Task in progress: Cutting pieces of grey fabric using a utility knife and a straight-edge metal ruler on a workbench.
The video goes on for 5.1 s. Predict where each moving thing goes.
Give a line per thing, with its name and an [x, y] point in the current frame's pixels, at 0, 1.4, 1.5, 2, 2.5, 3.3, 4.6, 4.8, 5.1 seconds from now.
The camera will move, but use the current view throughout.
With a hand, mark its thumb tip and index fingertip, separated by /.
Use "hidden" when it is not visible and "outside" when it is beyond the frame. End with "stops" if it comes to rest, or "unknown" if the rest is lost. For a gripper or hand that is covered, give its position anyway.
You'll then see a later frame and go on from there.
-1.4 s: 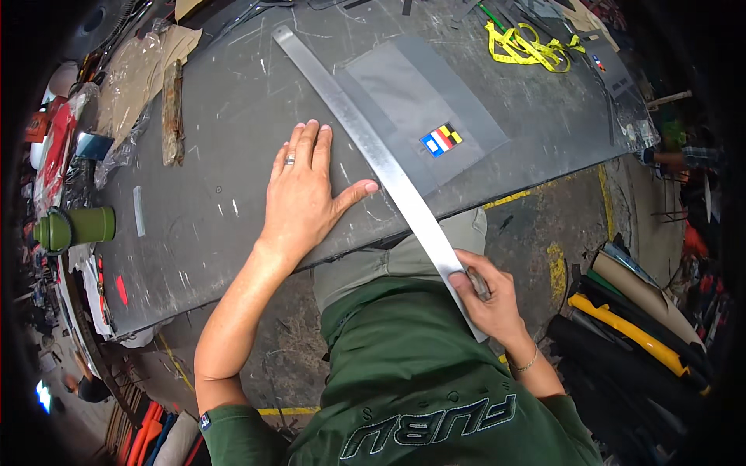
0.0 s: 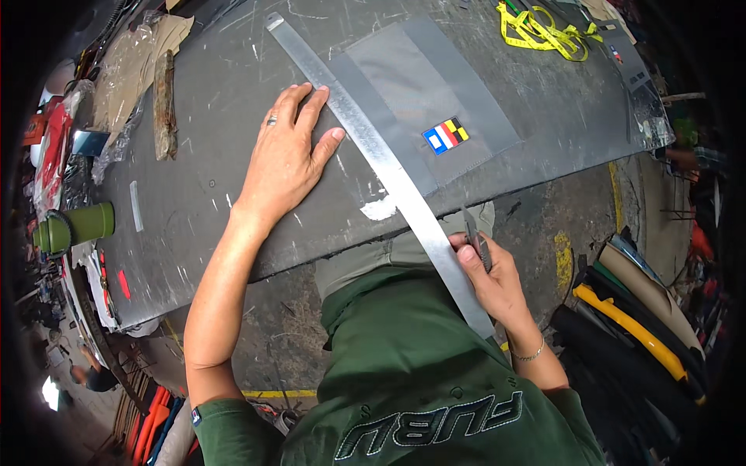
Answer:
long metal ruler: [390, 171] [389, 172] [389, 171] [389, 172] [390, 173] [370, 176] [386, 171] stops
utility knife: [476, 240] [460, 214] [461, 215] [461, 217] [456, 217] [387, 275] [462, 219] stops
left hand: [340, 130]/[327, 88] [362, 134]/[330, 86] [362, 133]/[329, 86] [362, 137]/[330, 85] [364, 140]/[324, 85] [323, 124]/[314, 106] [365, 145]/[324, 86] [369, 154]/[325, 86] [370, 155]/[326, 86]
right hand: [458, 249]/[454, 243] [436, 228]/[427, 231] [437, 227]/[428, 231] [436, 229]/[429, 231] [434, 230]/[427, 232] [427, 290]/[419, 243] [436, 232]/[429, 233] stops

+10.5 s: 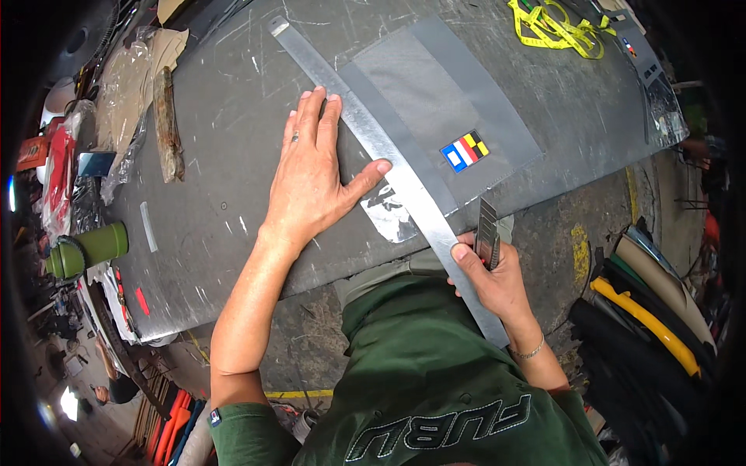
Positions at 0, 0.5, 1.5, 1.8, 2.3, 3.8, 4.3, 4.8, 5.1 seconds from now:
long metal ruler: [403, 179] [402, 178] [411, 193] [411, 193] [409, 193] [411, 179] [409, 179] [416, 182] [420, 183]
utility knife: [487, 235] [488, 237] [474, 216] [471, 214] [475, 217] [389, 115] [386, 115] [387, 119] [411, 153]
left hand: [386, 167]/[336, 98] [385, 166]/[336, 98] [390, 170]/[329, 94] [387, 169]/[328, 93] [388, 170]/[329, 95] [407, 177]/[345, 89] [407, 175]/[346, 91] [403, 171]/[350, 91] [405, 169]/[348, 93]
right hand: [458, 248]/[454, 248] [457, 248]/[455, 249] [450, 236]/[444, 231] [448, 235]/[443, 231] [449, 237]/[443, 231] [417, 136]/[393, 92] [416, 139]/[390, 95] [416, 143]/[391, 96] [444, 181]/[418, 132]

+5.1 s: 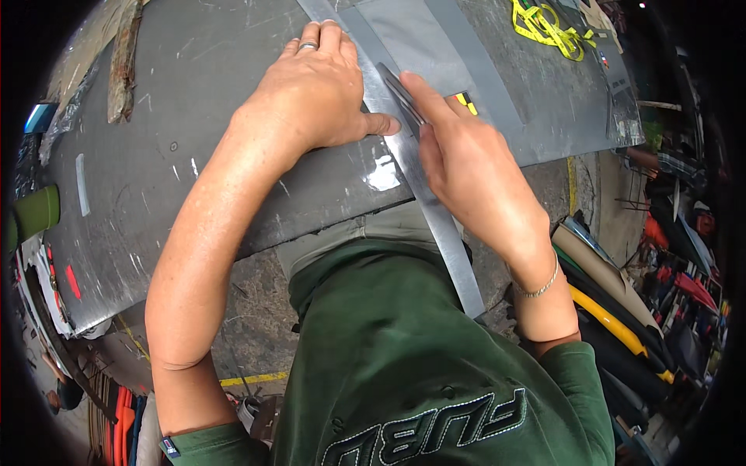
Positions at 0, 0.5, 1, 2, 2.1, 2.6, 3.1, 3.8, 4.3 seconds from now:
utility knife: [404, 101] [438, 161] [564, 154] [401, 87] [402, 87] [400, 90] [402, 91] [404, 99] [416, 70]
left hand: [384, 122]/[339, 38] [385, 124]/[337, 33] [386, 119]/[329, 36] [377, 126]/[332, 34] [379, 126]/[341, 30] [386, 128]/[354, 29] [386, 128]/[327, 33] [398, 129]/[346, 22] [379, 120]/[331, 25]
right hand: [435, 133]/[416, 82] [466, 200]/[452, 140] [564, 188]/[574, 145] outside/[368, 26] outside/[368, 26] outside/[370, 26] outside/[375, 27] outside/[372, 21] outside

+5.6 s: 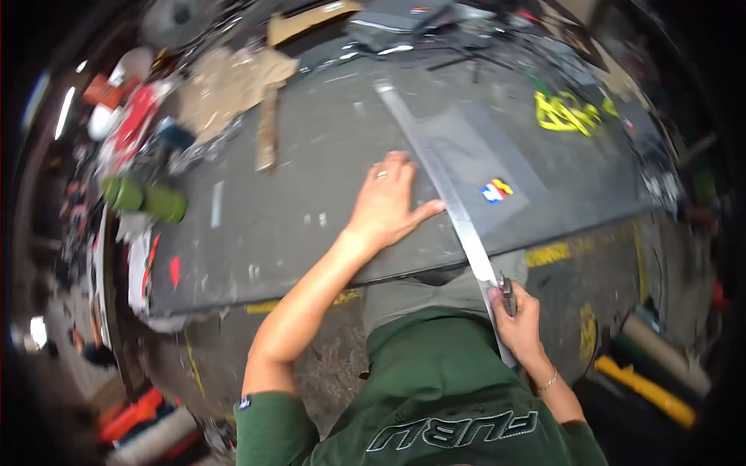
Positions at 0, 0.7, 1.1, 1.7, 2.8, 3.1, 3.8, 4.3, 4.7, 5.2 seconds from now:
long metal ruler: [458, 216] [571, 206] [575, 191] [452, 218] [451, 217] [451, 217] [452, 220] [453, 221] [452, 220] [450, 213]
utility knife: [508, 296] [581, 301] [583, 313] [498, 289] [501, 261] stops
left hand: [442, 202]/[417, 168] [428, 206]/[416, 153] [432, 209]/[415, 157] [445, 198]/[421, 150] [441, 198]/[417, 147] [443, 200]/[418, 148] [443, 202]/[418, 148] [443, 205]/[419, 149] [439, 200]/[420, 148] [435, 191]/[419, 151]
right hand: [504, 289]/[507, 288] [567, 302]/[582, 284] [567, 312]/[586, 283] [482, 292]/[496, 275] [484, 272]/[475, 272] [485, 272]/[476, 273] unknown

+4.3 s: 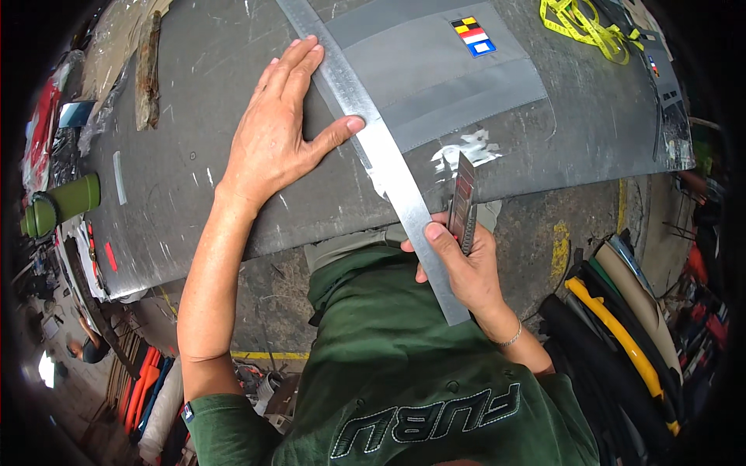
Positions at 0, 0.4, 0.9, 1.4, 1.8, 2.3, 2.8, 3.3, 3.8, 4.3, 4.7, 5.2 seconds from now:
long metal ruler: [382, 151] [381, 149] [377, 139] [377, 136] [373, 135] [374, 135] [375, 135] [372, 132] [377, 136] [380, 144] stops
left hand: [367, 128]/[323, 51] [360, 122]/[323, 50] [351, 109]/[323, 53] [354, 107]/[321, 53] [347, 109]/[321, 58] unknown

